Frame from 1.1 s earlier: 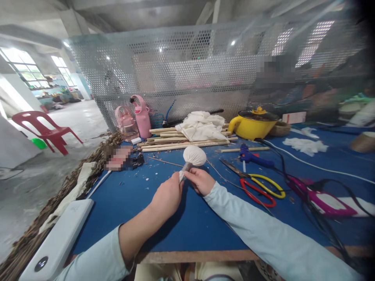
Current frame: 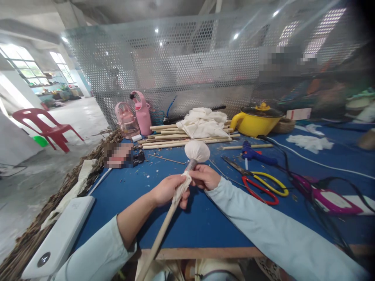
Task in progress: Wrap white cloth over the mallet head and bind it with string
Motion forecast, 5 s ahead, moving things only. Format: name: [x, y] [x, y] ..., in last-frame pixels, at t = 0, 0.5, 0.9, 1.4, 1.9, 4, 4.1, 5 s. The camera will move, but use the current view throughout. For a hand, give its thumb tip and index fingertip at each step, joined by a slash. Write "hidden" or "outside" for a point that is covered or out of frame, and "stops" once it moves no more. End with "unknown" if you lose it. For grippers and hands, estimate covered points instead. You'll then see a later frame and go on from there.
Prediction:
wooden mallet with white cloth head: [188, 172] [172, 164] [158, 159] [164, 164] [167, 165] [172, 168] [174, 168] [175, 163]
thin grey string: [221, 173] [187, 181] [188, 171] [190, 161] [183, 196] [222, 212] [222, 212] [199, 215]
left hand: [186, 173]/[191, 184] [178, 166]/[177, 174] [163, 158]/[164, 166] [168, 165]/[168, 173] [169, 166]/[169, 174] [176, 170]/[174, 178] [178, 172]/[176, 180] [185, 169]/[178, 166]
right hand: [188, 171]/[188, 174] [187, 195]/[189, 191] unknown

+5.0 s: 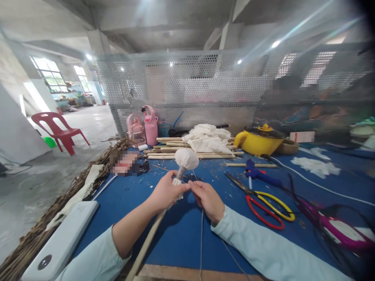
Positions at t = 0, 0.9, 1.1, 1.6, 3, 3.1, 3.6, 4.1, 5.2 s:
wooden mallet with white cloth head: [180, 175] [184, 186] [182, 182] [187, 182] [185, 177] [185, 177] [190, 183] [185, 185] [187, 177]
thin grey string: [202, 230] [204, 236] [204, 236] [204, 232] [204, 232] [204, 231] [204, 233] [201, 235] [209, 234]
left hand: [190, 182]/[183, 178] [184, 181]/[187, 194] [181, 177]/[183, 186] [189, 184]/[186, 187] [187, 187]/[184, 193] [188, 187]/[184, 193] [188, 190]/[185, 198] [196, 185]/[194, 191] [187, 182]/[184, 191]
right hand: [189, 179]/[196, 193] [184, 189]/[185, 194] [183, 187]/[186, 193] [188, 185]/[184, 181] [187, 181]/[189, 186] [188, 180]/[190, 185] [190, 185]/[187, 187] [180, 193]/[183, 198] [192, 180]/[196, 187]

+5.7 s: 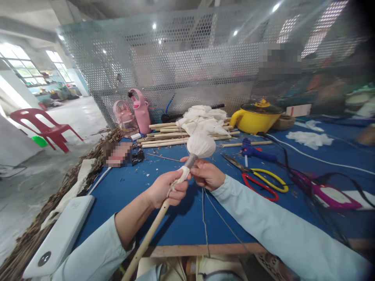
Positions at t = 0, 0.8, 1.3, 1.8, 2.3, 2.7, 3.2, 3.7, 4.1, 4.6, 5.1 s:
wooden mallet with white cloth head: [187, 166] [187, 168] [178, 161] [183, 162] [187, 168] [184, 169] [190, 166] [190, 161] [189, 167] [183, 163] [188, 164]
thin grey string: [204, 217] [205, 219] [207, 215] [205, 213] [206, 217] [205, 218] [209, 216] [205, 223] [208, 219] [208, 214] [211, 213]
left hand: [185, 171]/[189, 180] [185, 181]/[187, 166] [182, 170]/[180, 179] [185, 167]/[183, 176] [179, 163]/[187, 179] [192, 173]/[191, 172] [192, 185]/[189, 182] [203, 192]/[194, 158] [187, 182]/[186, 174] [186, 170]/[182, 178] [189, 171]/[186, 179]
right hand: [190, 170]/[184, 166] [182, 170]/[186, 174] [185, 169]/[191, 177] [187, 164]/[195, 176] [185, 168]/[187, 174] [179, 175]/[182, 179] [185, 165]/[189, 171] [181, 174]/[186, 180] [183, 170]/[186, 177] [187, 166]/[194, 172] [190, 167]/[194, 170]

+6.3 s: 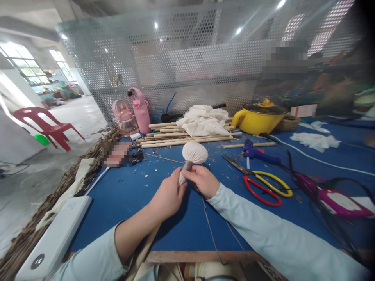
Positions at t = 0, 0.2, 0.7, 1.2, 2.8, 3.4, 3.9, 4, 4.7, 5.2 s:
wooden mallet with white cloth head: [186, 169] [185, 168] [180, 161] [186, 169] [193, 161] [184, 161] [182, 160] [183, 162] [185, 167] [187, 169]
thin grey string: [209, 225] [208, 221] [208, 217] [209, 219] [218, 225] [219, 222] [215, 219] [215, 220] [218, 225] [220, 226]
left hand: [185, 184]/[185, 173] [185, 180]/[183, 183] [185, 168]/[181, 176] [181, 169]/[181, 187] [191, 176]/[199, 152] [184, 170]/[180, 180] [182, 167]/[178, 178] [181, 167]/[179, 179] [192, 163]/[192, 170] [190, 172]/[190, 180]
right hand: [180, 172]/[183, 176] [182, 170]/[183, 174] [183, 167]/[194, 176] [186, 171]/[181, 169] [186, 170]/[189, 172] [187, 163]/[192, 170] [185, 166]/[193, 172] [185, 167]/[192, 171] [179, 179]/[184, 182] [181, 179]/[185, 182]

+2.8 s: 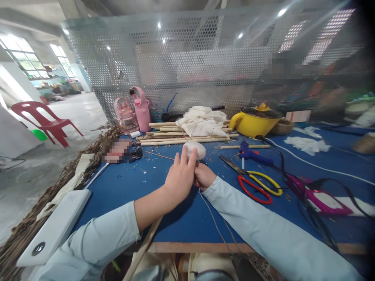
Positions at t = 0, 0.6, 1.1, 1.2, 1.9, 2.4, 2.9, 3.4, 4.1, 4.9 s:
wooden mallet with white cloth head: [191, 158] [183, 158] [181, 157] [182, 159] [183, 164] [185, 166] [179, 162] [180, 160] [184, 164] [186, 166]
thin grey string: [213, 219] [213, 215] [210, 212] [210, 213] [213, 219] [214, 220] [213, 216] [209, 210] [208, 206] [212, 215]
left hand: [189, 173]/[197, 151] [183, 167]/[178, 177] [181, 164]/[177, 174] [180, 164]/[178, 175] [190, 160]/[190, 168] [188, 169]/[188, 176] [181, 168]/[178, 178] [179, 164]/[177, 176] [181, 167]/[181, 180] [190, 171]/[181, 153]
right hand: [184, 167]/[187, 169] [185, 160]/[190, 167] [184, 162]/[191, 169] [184, 163]/[190, 168] [178, 175]/[182, 178] [179, 176]/[183, 179] [181, 167]/[184, 173] [183, 167]/[187, 174] [185, 167]/[190, 172] [180, 170]/[185, 174]

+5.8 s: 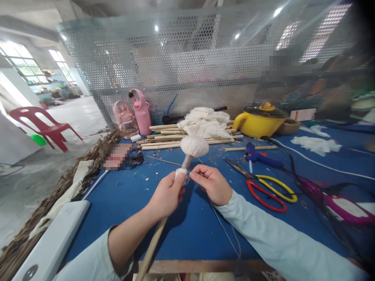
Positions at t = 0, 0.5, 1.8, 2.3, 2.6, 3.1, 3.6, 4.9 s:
wooden mallet with white cloth head: [185, 166] [191, 170] [190, 172] [185, 167] [184, 166] [195, 177] [196, 166] [189, 166]
left hand: [187, 171]/[182, 183] [187, 173]/[190, 186] [189, 184]/[187, 191] [186, 175]/[184, 186] [187, 172]/[183, 184] [188, 179]/[189, 197] [196, 195]/[199, 170] [186, 179]/[183, 191]
right hand: [189, 172]/[194, 180] [193, 173]/[193, 174] [184, 176]/[187, 179] [188, 174]/[195, 182] [189, 175]/[197, 181] [194, 183]/[186, 175] [184, 180]/[191, 184] [192, 172]/[199, 176]

